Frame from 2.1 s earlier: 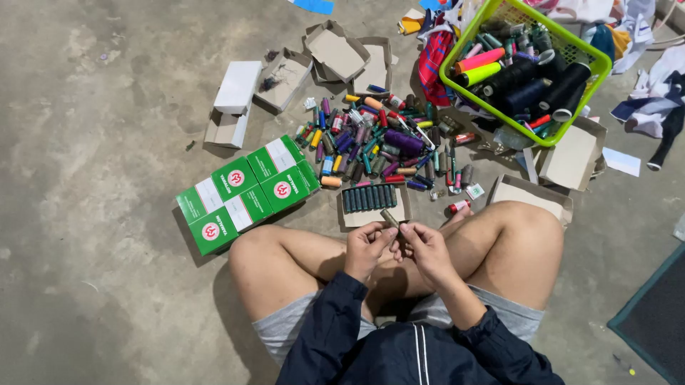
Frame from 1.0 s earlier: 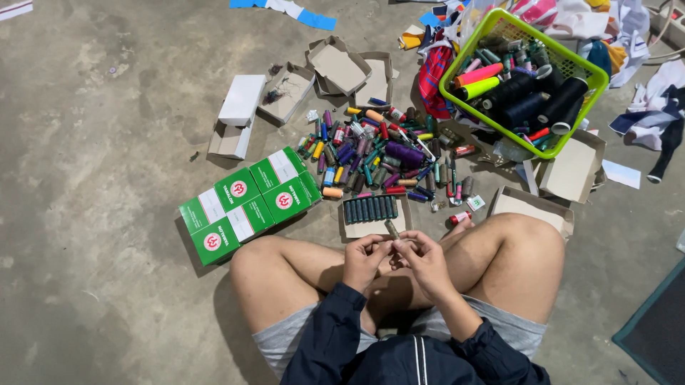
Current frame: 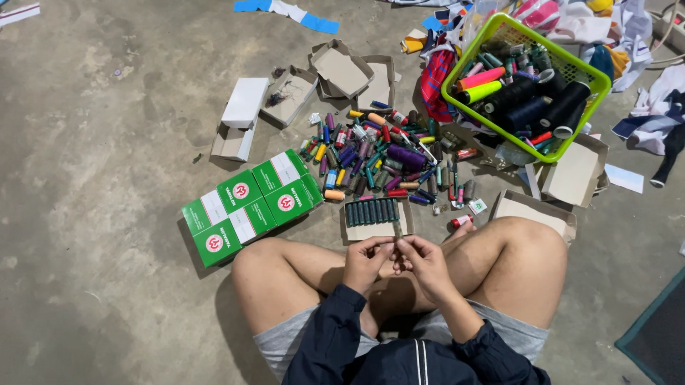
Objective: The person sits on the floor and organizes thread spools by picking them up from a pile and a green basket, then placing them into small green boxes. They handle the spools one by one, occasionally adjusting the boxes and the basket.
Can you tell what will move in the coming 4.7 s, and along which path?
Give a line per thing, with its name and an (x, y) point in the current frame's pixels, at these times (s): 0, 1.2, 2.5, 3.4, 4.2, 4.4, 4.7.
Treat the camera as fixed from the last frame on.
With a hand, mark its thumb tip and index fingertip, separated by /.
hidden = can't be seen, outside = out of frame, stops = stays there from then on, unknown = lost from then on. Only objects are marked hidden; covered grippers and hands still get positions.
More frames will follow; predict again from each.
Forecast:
olive green thread spool: (398, 232) (402, 207) (418, 245) (418, 245) hidden hidden hidden
cardboard tray of dark spools: (376, 218) (376, 218) (385, 244) (385, 244) hidden hidden hidden
left hand: (395, 246)/(396, 239) (353, 216)/(356, 212) (429, 305)/(434, 307) (549, 270)/(555, 223) (596, 323)/(599, 268) (556, 212)/(557, 204) (491, 136)/(490, 117)
right hand: (399, 241)/(394, 244) (396, 216)/(411, 214) (452, 334)/(440, 281) outside/(543, 351) outside/(616, 228) (600, 154)/(596, 140) (535, 148)/(543, 136)

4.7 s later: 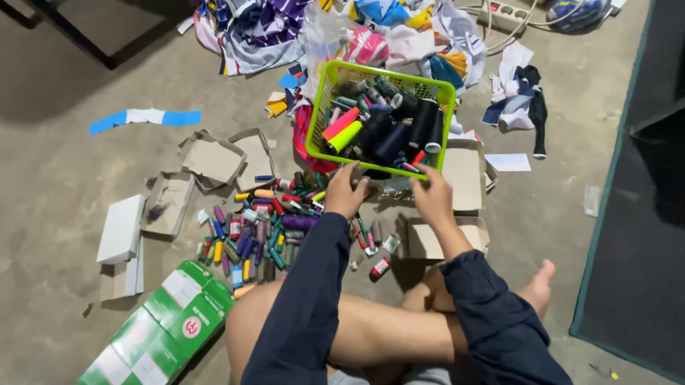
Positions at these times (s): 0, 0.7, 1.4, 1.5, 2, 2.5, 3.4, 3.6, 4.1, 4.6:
left hand: (367, 179)/(361, 160) (367, 175)/(352, 157) (371, 178)/(357, 159) (371, 178)/(357, 159) (374, 181)/(365, 168) (355, 170)/(336, 148) (338, 155)/(330, 151) (331, 153)/(323, 149) (341, 151)/(329, 153) (344, 152)/(335, 162)
right hand: (411, 175)/(414, 161) (406, 192)/(416, 167) (408, 190)/(422, 167) (408, 189)/(422, 167) (416, 187)/(430, 170) (415, 187)/(422, 174) (409, 190)/(414, 174) stops

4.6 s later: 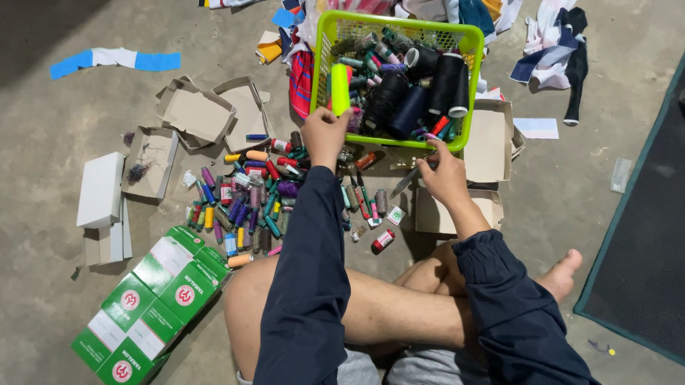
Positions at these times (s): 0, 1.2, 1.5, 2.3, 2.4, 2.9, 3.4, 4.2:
neon yellow thread cone: (340, 90) (368, 58) stops
neon pink thread cone: (349, 77) (335, 89) (360, 82) (363, 94) (362, 94) (341, 84) (357, 77) (333, 79)
left hand: (350, 114)/(339, 125) (351, 123)/(338, 94) (365, 107)/(362, 91) (347, 116)/(349, 107) (345, 116)/(346, 108) (353, 116)/(343, 106) (373, 118)/(370, 106) (346, 99)/(350, 91)
right hand: (419, 162)/(427, 141) (419, 162)/(426, 142) (419, 161)/(426, 141) (419, 162)/(426, 141) (418, 162)/(426, 141) (421, 160)/(428, 140) (404, 142)/(421, 125) (406, 143)/(414, 125)

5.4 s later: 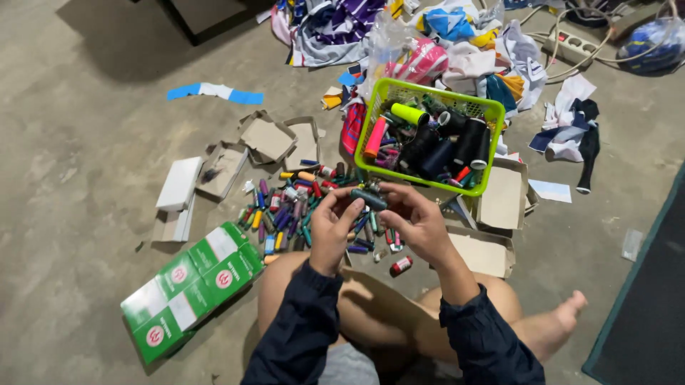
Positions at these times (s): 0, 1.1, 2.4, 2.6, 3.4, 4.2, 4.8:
dark teal thread spool: (369, 199) outside (277, 287) (280, 282) (275, 267) (278, 285) (289, 288)
red and black thread snips: hidden hidden hidden hidden hidden (387, 202) (310, 281)
left hand: (363, 201)/(359, 191) outside (278, 287)/(275, 267) (278, 283)/(275, 266) (274, 267)/(265, 253) (276, 282)/(278, 276) (293, 285)/(293, 279)
right hand: (382, 213)/(382, 186) outside (323, 287)/(320, 266) (358, 233)/(359, 221) (387, 199)/(393, 198) (381, 212)/(392, 205) (292, 296)/(291, 278)

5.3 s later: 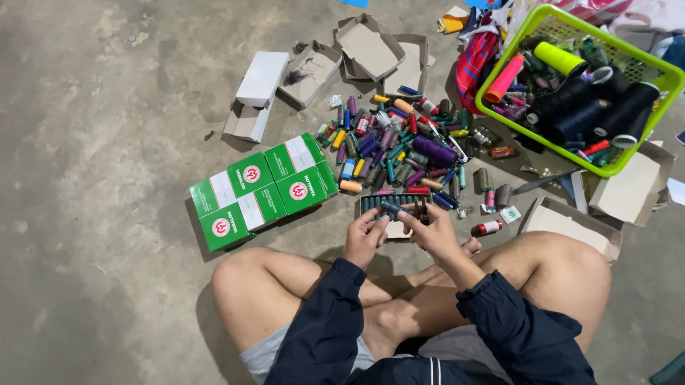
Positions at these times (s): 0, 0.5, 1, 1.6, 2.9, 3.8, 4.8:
red and black thread snips: (423, 213) (418, 216) (420, 212) (421, 214) (429, 210) (420, 215) (392, 225)
left hand: (386, 219)/(389, 209) (385, 220)/(390, 212) (385, 221)/(391, 214) (386, 220)/(392, 216) (389, 228)/(395, 214) (383, 212)/(388, 226) (377, 201)/(376, 223)
right hand: (401, 213)/(402, 206) (396, 219)/(399, 215) (401, 213)/(402, 211) (404, 213)/(402, 212) (413, 207)/(408, 207) (399, 214)/(399, 214) (391, 229)/(386, 228)

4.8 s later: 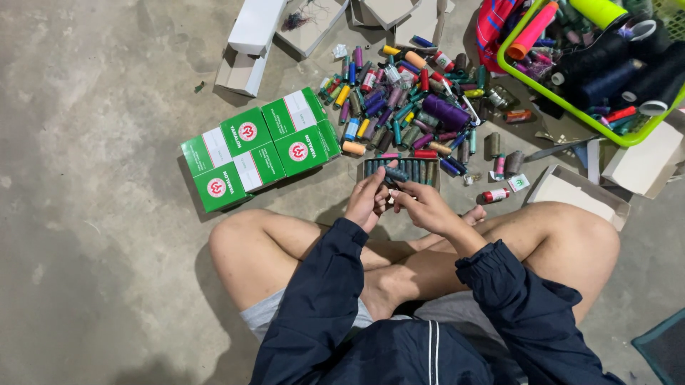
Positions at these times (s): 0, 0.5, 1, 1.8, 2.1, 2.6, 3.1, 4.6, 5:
dark teal thread spool: (395, 173) (398, 177) (399, 177) (396, 174) (388, 169) (388, 168) (391, 170) hidden (374, 197)
red and black thread snips: (396, 187) (395, 192) (394, 191) (395, 190) (420, 190) (401, 208) (408, 217) stops
left hand: (383, 161)/(381, 184) (386, 164)/(385, 183) (388, 167)/(396, 176) (385, 165)/(392, 174) (377, 161)/(383, 171) (376, 161)/(384, 170) (382, 165)/(391, 165) (364, 162)/(376, 158) (380, 176)/(375, 155)
right hand: (395, 191)/(390, 190) (398, 189)/(400, 211) (397, 190)/(403, 212) (396, 191)/(399, 204) (411, 200)/(418, 182) (411, 216)/(403, 203) (408, 171)/(399, 169) (374, 214)/(369, 205) (409, 175)/(407, 174)

